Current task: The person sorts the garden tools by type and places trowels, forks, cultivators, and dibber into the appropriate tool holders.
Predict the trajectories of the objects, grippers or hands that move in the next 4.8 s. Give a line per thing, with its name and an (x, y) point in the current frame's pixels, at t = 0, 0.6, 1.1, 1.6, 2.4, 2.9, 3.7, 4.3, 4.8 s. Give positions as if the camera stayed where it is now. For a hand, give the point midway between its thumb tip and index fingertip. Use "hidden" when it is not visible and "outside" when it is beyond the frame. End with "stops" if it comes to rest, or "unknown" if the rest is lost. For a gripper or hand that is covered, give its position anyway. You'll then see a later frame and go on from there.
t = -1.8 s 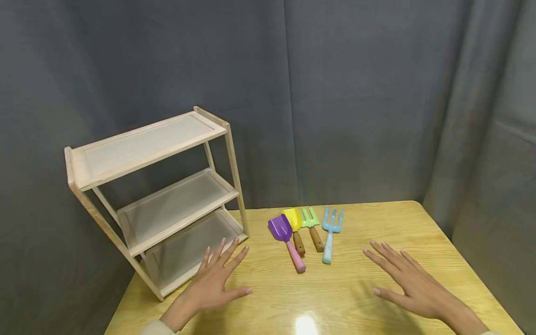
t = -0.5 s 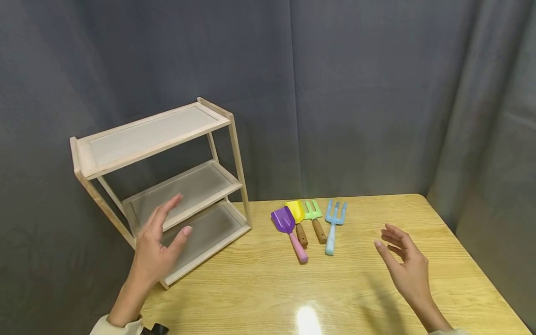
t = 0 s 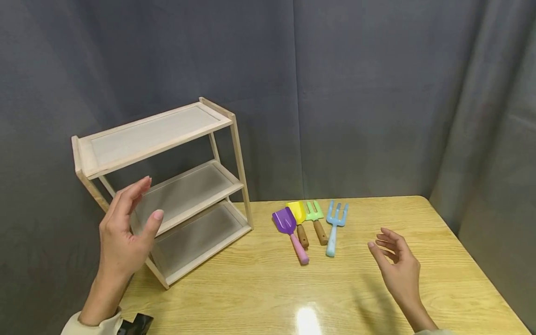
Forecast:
left hand: (164, 191) (132, 176) (116, 160) (101, 150) (96, 151) (97, 154) (104, 156) stops
right hand: (371, 232) (363, 232) (356, 233) (350, 234) (343, 238) (337, 237) (330, 241) stops

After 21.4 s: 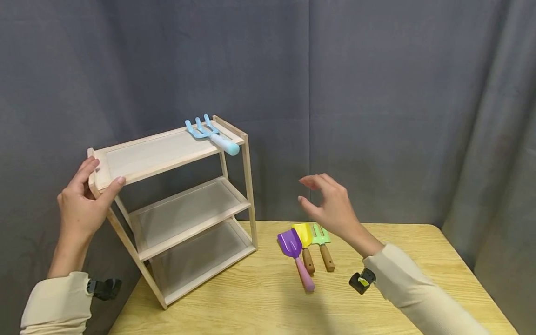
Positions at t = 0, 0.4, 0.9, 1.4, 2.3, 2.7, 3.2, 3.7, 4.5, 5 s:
right hand: (300, 189) (308, 194) (320, 198) (328, 207) (337, 218) (339, 221) (343, 226) (344, 231) (342, 241) (337, 246)

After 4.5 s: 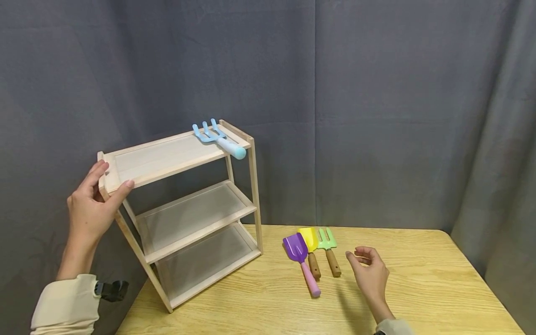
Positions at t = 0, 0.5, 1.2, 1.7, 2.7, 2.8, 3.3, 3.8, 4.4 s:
right hand: (348, 246) (344, 251) (340, 258) (337, 260) (333, 263) (333, 263) (335, 263) (338, 263) (341, 262)

